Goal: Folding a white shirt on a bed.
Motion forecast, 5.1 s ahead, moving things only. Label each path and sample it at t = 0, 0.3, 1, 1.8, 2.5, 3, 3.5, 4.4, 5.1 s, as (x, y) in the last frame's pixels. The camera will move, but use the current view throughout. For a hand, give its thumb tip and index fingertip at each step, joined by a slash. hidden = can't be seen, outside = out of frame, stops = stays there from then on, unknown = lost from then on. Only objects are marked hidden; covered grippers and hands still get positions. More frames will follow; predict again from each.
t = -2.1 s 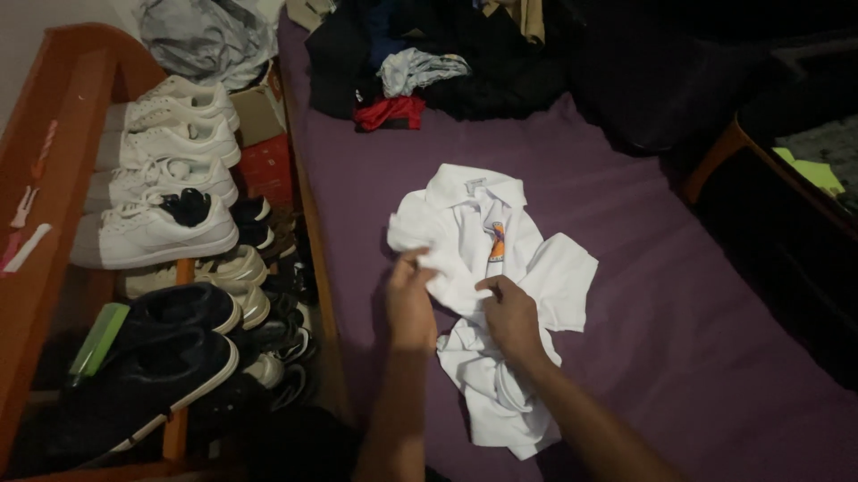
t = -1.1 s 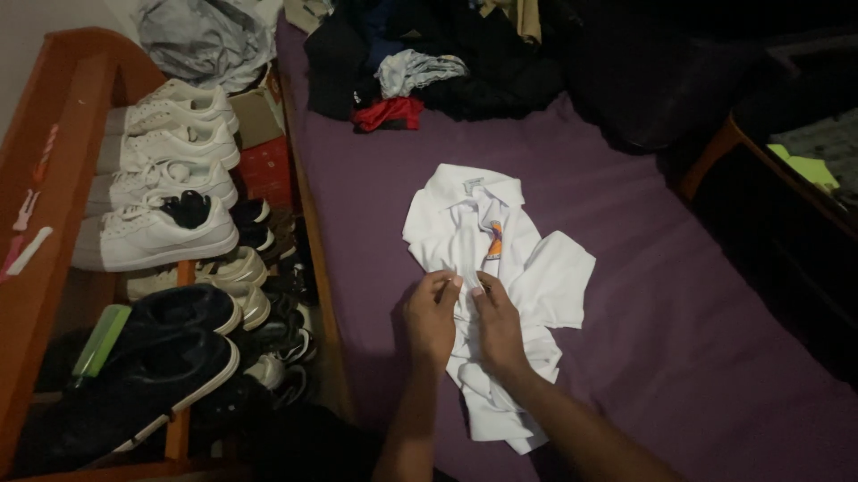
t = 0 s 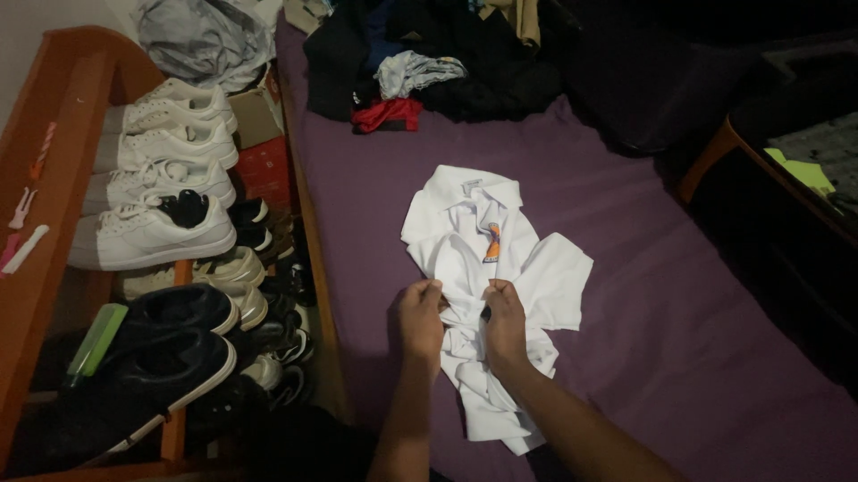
white polo shirt with printed logo: (485, 285) (487, 286) (490, 288) (487, 288) (483, 298) (480, 299) (501, 320) (511, 287) (491, 271)
left hand: (438, 283)/(441, 283) (455, 295)/(447, 280) (456, 296)/(456, 275) (421, 288)/(418, 268) (436, 277)/(368, 262) (469, 306)/(440, 265) (460, 323)/(474, 296) (448, 268)/(457, 265) (460, 293)/(444, 316)
right hand: (490, 291)/(481, 290) (480, 294)/(479, 289) (487, 296)/(476, 288) (517, 295)/(565, 283) (576, 264)/(570, 263) (522, 295)/(511, 287) (546, 272)/(529, 269) (601, 186)/(624, 174) (533, 283)/(544, 280)

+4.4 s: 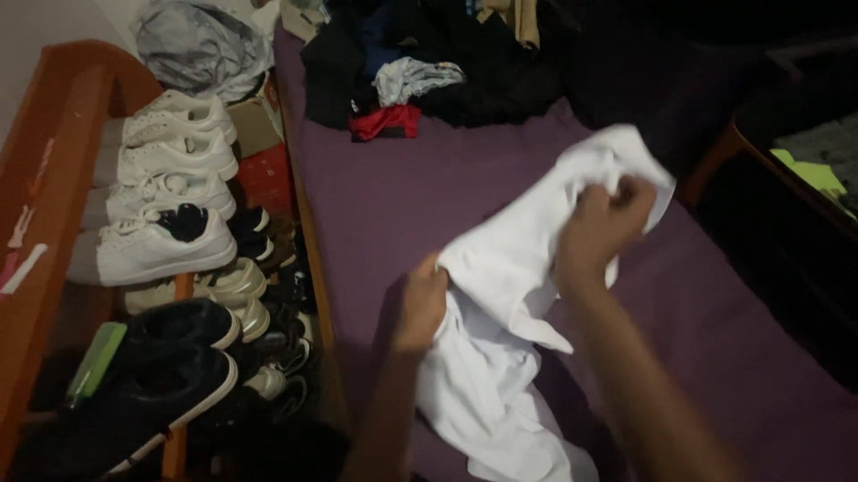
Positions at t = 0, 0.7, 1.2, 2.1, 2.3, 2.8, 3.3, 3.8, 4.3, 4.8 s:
white polo shirt with printed logo: (509, 292) (489, 275) (483, 278) (480, 274) (491, 262) (508, 264) stops
left hand: (445, 273)/(454, 269) (458, 299)/(442, 321) (431, 297)/(438, 335) (446, 290)/(473, 306) (412, 288)/(423, 302) (460, 327)/(450, 336) (430, 330)/(409, 328) (473, 329)/(464, 301) (476, 318)/(471, 309) (458, 302)/(458, 303)
right hand: (599, 187)/(622, 175) (532, 286)/(543, 283) (510, 292)/(501, 289) (498, 261)/(493, 273) (555, 236)/(550, 235) (512, 307)/(532, 280) (530, 315)/(527, 304) (491, 312)/(490, 298) (485, 316)/(485, 306) (484, 317)/(484, 306)

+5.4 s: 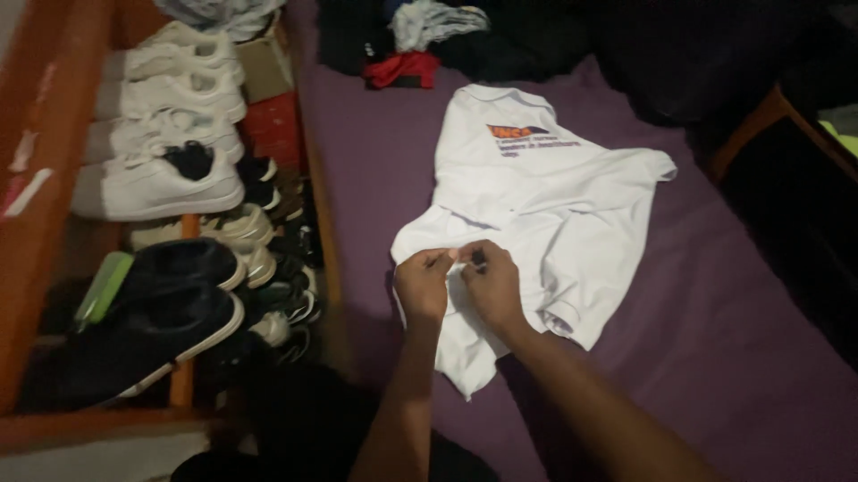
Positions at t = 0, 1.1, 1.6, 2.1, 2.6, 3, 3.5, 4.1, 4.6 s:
white polo shirt with printed logo: (523, 221) (520, 230) (543, 225) (536, 221) (514, 219) (516, 218) (511, 223) stops
left hand: (453, 251)/(448, 254) (440, 278)/(433, 249) (447, 295)/(473, 276) (456, 284)/(466, 276) (456, 275)/(446, 251) (473, 301)/(469, 288) (429, 250)/(439, 203) (396, 230)/(401, 212) (414, 253)/(409, 255)
right hand: (469, 267)/(467, 252) (469, 244)/(481, 236) (501, 211)/(503, 219) (428, 127)/(431, 111) (485, 236)/(488, 242) (468, 248)/(481, 252) (468, 273)/(469, 276) (477, 221)/(484, 235) (484, 247)/(475, 229)

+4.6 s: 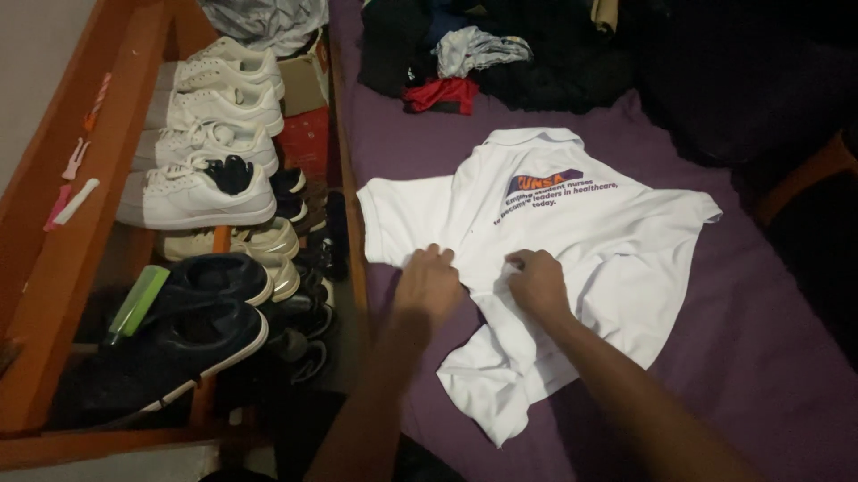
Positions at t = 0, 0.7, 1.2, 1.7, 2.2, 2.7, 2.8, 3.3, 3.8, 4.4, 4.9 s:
white polo shirt with printed logo: (552, 261) (555, 260) (553, 258) (554, 258) (550, 257) (547, 259) (549, 259) (543, 270) (543, 270) (551, 277) (530, 282)
left hand: (447, 278)/(442, 280) (469, 257)/(453, 238) (408, 230)/(398, 226) (432, 229)/(434, 215) (474, 253)/(470, 245) (442, 241)/(439, 251) (425, 248)/(428, 263) (343, 274)/(357, 296) (391, 280)/(395, 261) (449, 288)/(461, 256) (404, 265)/(411, 253)
right hand: (518, 278)/(510, 258) (488, 255)/(493, 248) (487, 256)/(491, 249) (476, 255)/(490, 251) (477, 259)/(489, 250) (475, 258)/(490, 249) (474, 257)/(486, 254) (388, 309)/(376, 285) (411, 289)/(401, 282) (454, 286)/(453, 283) (559, 264)/(552, 250)

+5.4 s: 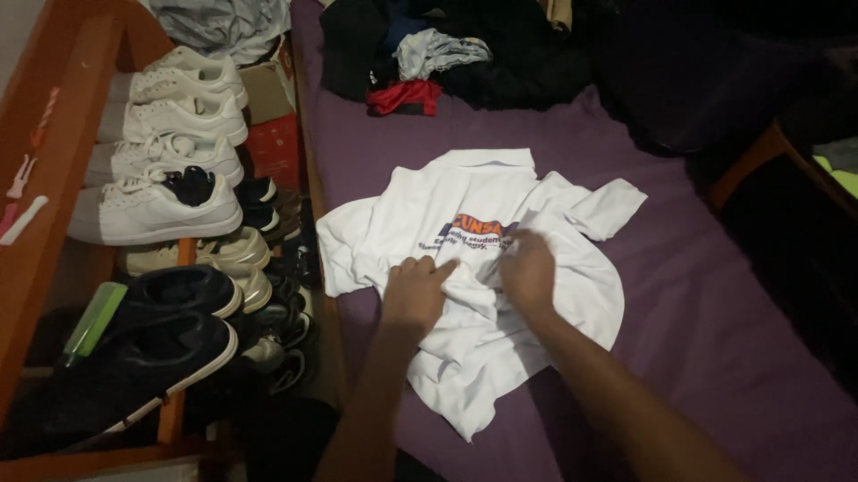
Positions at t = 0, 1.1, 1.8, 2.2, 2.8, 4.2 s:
left hand: (439, 290)/(453, 259) (454, 310)/(475, 306) (501, 322)/(475, 323) (505, 331)/(500, 303) (527, 320)/(520, 256) (520, 250)/(513, 249)
right hand: (505, 258)/(507, 240) (510, 293)/(521, 266) (519, 256)/(526, 235) (556, 257)/(574, 238) (557, 261)/(564, 244) (523, 257)/(534, 236)

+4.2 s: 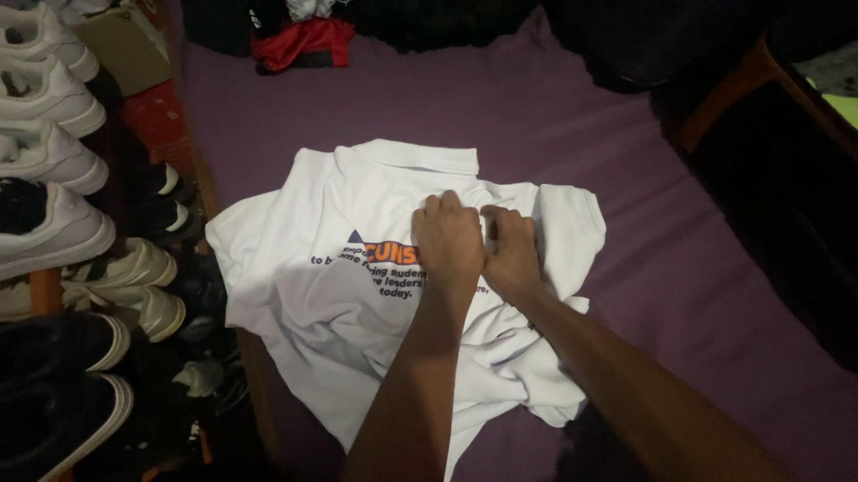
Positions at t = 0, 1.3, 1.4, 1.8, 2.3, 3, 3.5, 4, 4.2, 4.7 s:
white polo shirt with printed logo: (409, 292) (404, 292) (404, 293) (418, 309) (418, 309) (418, 309) (424, 316) (429, 333) (428, 338) (423, 345)
left hand: (471, 231)/(462, 230) (465, 217)/(466, 218) (459, 214)/(463, 214) (456, 225)/(451, 231) (362, 266)/(359, 267) (244, 312)/(237, 282) (343, 292)/(336, 265) (354, 307)/(345, 313) (346, 310)/(340, 314) (350, 281)/(336, 296)
right hand: (474, 239)/(485, 212) (477, 251)/(482, 212) (476, 251)/(483, 213) (473, 245)/(480, 207) (370, 290)/(377, 253) (325, 336)/(296, 299) (430, 255)/(424, 238) (460, 274)/(471, 275) (490, 230)/(493, 229) (474, 213)/(488, 203)

